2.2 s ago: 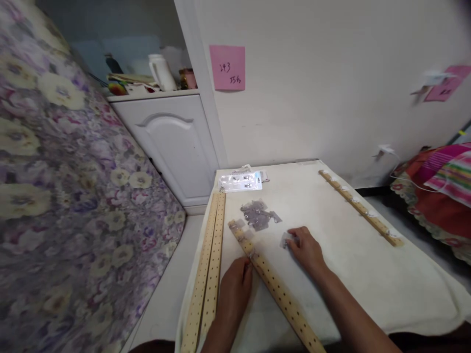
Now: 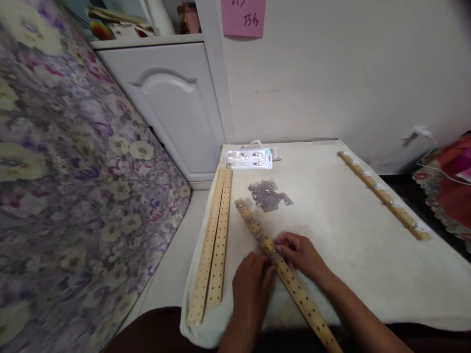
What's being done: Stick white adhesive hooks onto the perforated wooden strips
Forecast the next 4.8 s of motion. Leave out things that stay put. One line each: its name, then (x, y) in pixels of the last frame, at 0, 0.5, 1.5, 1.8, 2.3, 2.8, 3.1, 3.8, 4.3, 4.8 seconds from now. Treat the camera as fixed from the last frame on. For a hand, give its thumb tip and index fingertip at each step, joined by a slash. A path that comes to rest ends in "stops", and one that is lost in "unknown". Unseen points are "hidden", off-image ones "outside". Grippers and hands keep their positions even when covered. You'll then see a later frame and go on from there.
perforated wooden strip: (283, 269) (281, 269) (281, 270) (282, 271) (282, 271) (282, 271) (282, 271) (282, 271) (282, 271) (296, 278)
clear adhesive hook: (286, 199) (286, 199) (286, 199) (286, 199) (286, 199) (286, 199) (286, 199) (287, 200) (301, 205) (321, 236)
left hand: (271, 267)/(271, 266) (268, 266)/(270, 266) (268, 265)/(271, 267) (262, 265)/(267, 258) (259, 273)/(268, 254) (262, 268)/(270, 257) (260, 269)/(268, 254) (261, 265)/(265, 254) (261, 260)/(262, 248) (294, 286)/(296, 272)
right hand: (278, 247)/(277, 248) (277, 247)/(278, 247) (278, 248)/(277, 248) (278, 248)/(277, 248) (278, 248)/(277, 248) (276, 248)/(277, 249) (282, 243)/(279, 241) (288, 204)/(289, 201) (307, 206)/(307, 212) (325, 234)/(321, 241)

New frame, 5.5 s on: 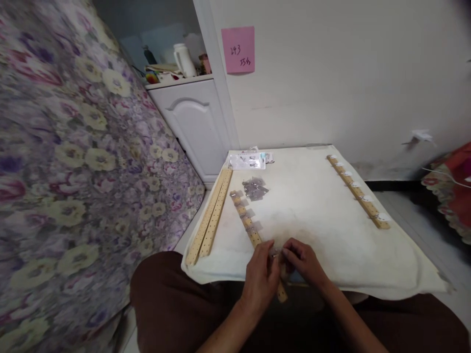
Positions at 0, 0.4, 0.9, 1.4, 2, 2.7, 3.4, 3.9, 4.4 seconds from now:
clear adhesive hook: (276, 254) (269, 255) (259, 243) (260, 240) (261, 239) (260, 240) (262, 242) stops
left hand: (277, 261)/(276, 244) (264, 259)/(271, 258) (253, 248)/(256, 248) (253, 248)/(254, 242) (253, 248)/(257, 242) (253, 249)/(256, 242) (251, 263)/(259, 249) stops
right hand: (283, 250)/(285, 257) (275, 251)/(274, 252) (266, 242)/(265, 238) (268, 238)/(265, 235) (269, 239)/(265, 233) (270, 240)/(265, 233) (270, 240)/(266, 233) (269, 239)/(265, 233) (263, 242)/(264, 233)

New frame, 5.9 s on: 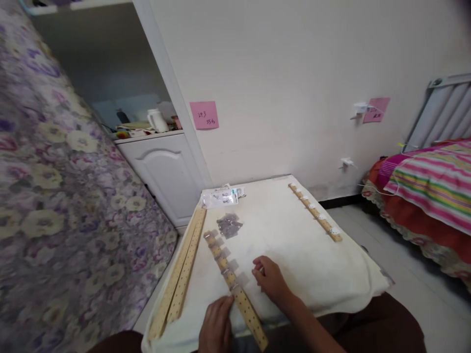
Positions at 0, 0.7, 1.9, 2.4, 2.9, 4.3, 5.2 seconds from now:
clear adhesive hook: hidden hidden (247, 244) (254, 239) (248, 267) (254, 303) (255, 309)
left hand: (226, 316)/(234, 299) (220, 301)/(225, 291) (220, 304)/(227, 293) (220, 307)/(228, 295) (229, 295)/(237, 294) (249, 311)/(251, 320) (251, 316)/(249, 330)
right hand: (256, 272)/(253, 265) (256, 250)/(254, 247) (252, 241)/(253, 242) (261, 239)/(261, 241) (259, 266)/(257, 264) (259, 295)/(258, 288) (260, 299)/(258, 294)

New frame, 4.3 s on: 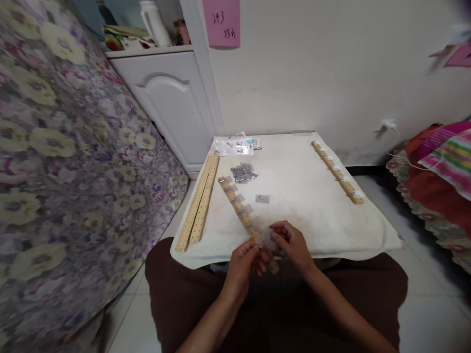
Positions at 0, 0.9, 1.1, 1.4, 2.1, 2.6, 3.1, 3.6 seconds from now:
right hand: (273, 234)/(271, 230) (270, 237)/(268, 234) (269, 238)/(268, 233) (268, 239)/(267, 233) (267, 238)/(268, 233) (266, 238)/(267, 233) (267, 238)/(267, 232) (277, 240)/(277, 237)

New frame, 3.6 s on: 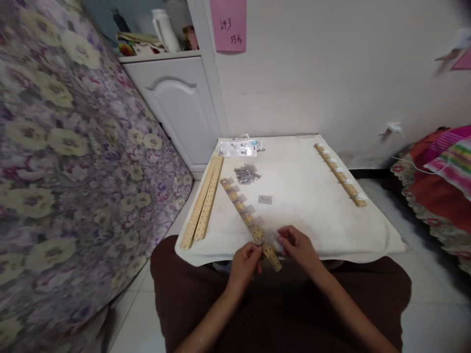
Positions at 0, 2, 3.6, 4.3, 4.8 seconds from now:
perforated wooden strip: (249, 222) (309, 178) (319, 168) (317, 175) (317, 175)
right hand: (279, 239)/(279, 237) (322, 206)/(322, 211) (332, 197)/(334, 199) (333, 211)/(334, 208) (332, 211)/(333, 209)

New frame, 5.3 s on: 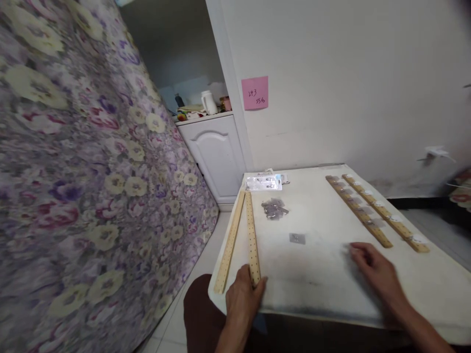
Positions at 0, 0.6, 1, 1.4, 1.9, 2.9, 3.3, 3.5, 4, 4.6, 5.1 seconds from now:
perforated wooden strip: (252, 237) (258, 234) (276, 242) (310, 261) (308, 267) (305, 260) (285, 245) (274, 238) (267, 231) stops
clear adhesive hook: (297, 238) (297, 238) (297, 238) (297, 238) (297, 238) (294, 236) (276, 230) (262, 235) (255, 235) stops
left hand: (260, 278)/(252, 272) (273, 285)/(269, 277) (264, 278)/(265, 271) (259, 251)/(259, 239) (258, 239)/(258, 231) (256, 237)/(255, 229) (256, 234)/(261, 238) (252, 233)/(259, 237) (257, 236)/(251, 229) (259, 234)/(256, 229) (256, 232)/(255, 230)
right hand: (350, 253)/(348, 249) (264, 262)/(268, 249) (302, 278)/(296, 267) (368, 313)/(351, 288) (372, 320)/(354, 296) (303, 237)/(303, 237) (285, 234)/(280, 237) (272, 234)/(267, 238) (266, 231)/(257, 231) (264, 234)/(255, 234) (265, 234)/(252, 227)

